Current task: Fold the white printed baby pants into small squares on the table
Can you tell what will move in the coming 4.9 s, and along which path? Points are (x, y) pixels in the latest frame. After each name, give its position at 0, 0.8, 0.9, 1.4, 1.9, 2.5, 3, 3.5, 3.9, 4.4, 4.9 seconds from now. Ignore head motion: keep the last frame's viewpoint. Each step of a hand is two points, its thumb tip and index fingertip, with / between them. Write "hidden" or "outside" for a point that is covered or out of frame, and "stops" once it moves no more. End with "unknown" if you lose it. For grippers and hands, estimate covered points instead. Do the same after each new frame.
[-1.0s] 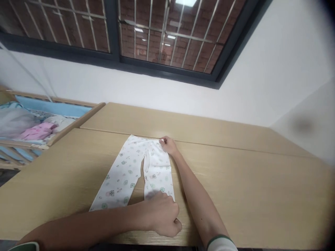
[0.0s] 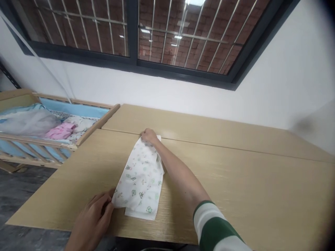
white printed baby pants: (141, 176) (143, 176) (144, 175) (145, 174) (149, 179) (153, 179) (162, 175) (162, 175) (162, 175) (162, 175) (165, 181)
left hand: (114, 198)/(112, 209) (123, 192)/(119, 190) (122, 191)/(118, 190) (128, 195)/(123, 209) (134, 204)/(132, 208) (145, 223)/(145, 206) (155, 226)/(156, 206) (159, 231)/(158, 207) (152, 230)/(159, 209) (150, 229)/(157, 213) (151, 219)/(153, 212)
right hand: (142, 136)/(143, 137) (147, 133)/(146, 134) (147, 132)/(147, 133) (150, 129)/(150, 130) unknown

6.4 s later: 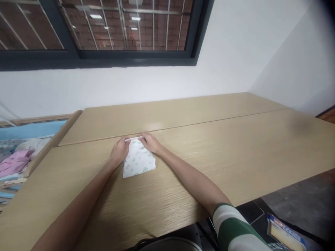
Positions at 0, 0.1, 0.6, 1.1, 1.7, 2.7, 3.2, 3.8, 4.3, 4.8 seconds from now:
white printed baby pants: (138, 159) (139, 159) (138, 160) (139, 164) (138, 166) (139, 160) (120, 170) stops
left hand: (129, 140)/(130, 139) (129, 140)/(130, 140) (130, 141)/(130, 141) (130, 145)/(132, 143) (129, 144)/(132, 145) (141, 201)/(145, 184) (141, 194)/(137, 174) (143, 207)/(136, 193) (144, 206)/(135, 185) (143, 206)/(135, 185)
right hand: (140, 137)/(137, 138) (140, 138)/(137, 139) (141, 138)/(137, 139) (142, 138)/(141, 141) (142, 139)/(142, 142) (145, 136)/(143, 139) (144, 137)/(141, 135) (120, 197)/(111, 185) (123, 166)/(116, 156) (124, 154)/(121, 145)

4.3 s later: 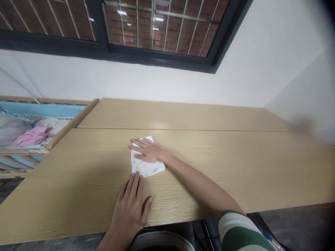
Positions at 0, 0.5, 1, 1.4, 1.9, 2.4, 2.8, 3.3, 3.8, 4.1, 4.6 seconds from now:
white printed baby pants: (147, 160) (147, 160) (150, 159) (156, 172) (160, 173) (154, 172) (152, 173) (152, 173) (151, 173) (149, 171) (149, 168)
left hand: (149, 197)/(144, 176) (149, 196)/(144, 176) (148, 197)/(145, 178) (142, 181)/(141, 183) (138, 154)/(134, 156) (137, 153)/(135, 151) (137, 155)/(136, 152) (137, 155)/(135, 152) (137, 154)/(135, 151) (139, 155)/(137, 156) (139, 158)/(140, 163)
right hand: (134, 157)/(128, 146) (136, 146)/(133, 137) (147, 142)/(146, 139) (151, 146)/(149, 148) (154, 145)/(150, 147) (154, 146)/(150, 148) (154, 146)/(150, 147) (154, 145)/(151, 147) (155, 146)/(152, 140) (151, 182)/(148, 170) (156, 183)/(155, 181)

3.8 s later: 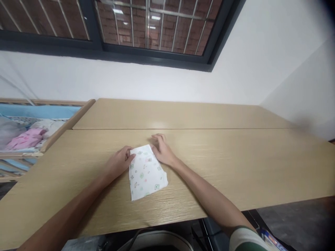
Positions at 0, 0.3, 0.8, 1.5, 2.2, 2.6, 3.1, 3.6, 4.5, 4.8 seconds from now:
white printed baby pants: (147, 173) (143, 172) (143, 168) (143, 157) (141, 158) (139, 156) (139, 156) (143, 153) (145, 156) (145, 157)
left hand: (133, 154)/(132, 151) (134, 155)/(133, 156) (135, 158)/(136, 163) (133, 153)/(128, 158) (134, 157)/(133, 144) (148, 170)/(143, 149) (140, 164)/(134, 147) (139, 163)/(141, 152) (136, 158)/(138, 154) (136, 157)/(137, 154)
right hand: (151, 146)/(148, 140) (147, 182)/(144, 170) (152, 183)/(151, 181) (151, 148)/(150, 144) (152, 149)/(151, 136) (141, 160)/(137, 149) (149, 155)/(147, 142) (150, 156)/(148, 144) (148, 159)/(146, 150) (146, 162)/(145, 151)

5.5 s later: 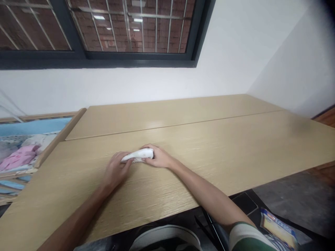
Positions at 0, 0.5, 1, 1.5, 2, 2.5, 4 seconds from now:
white printed baby pants: (139, 155) (138, 156) (142, 163) (138, 158) (138, 158) (138, 158) (137, 187)
left hand: (132, 157)/(132, 155) (131, 155)/(128, 151) (137, 165)/(135, 159) (154, 192)/(155, 177) unknown
right hand: (143, 159)/(141, 149) (144, 150)/(146, 140) (143, 149)/(144, 146) (128, 171)/(118, 160) (131, 174)/(122, 168) (130, 152)/(124, 146) (140, 181)/(141, 169)

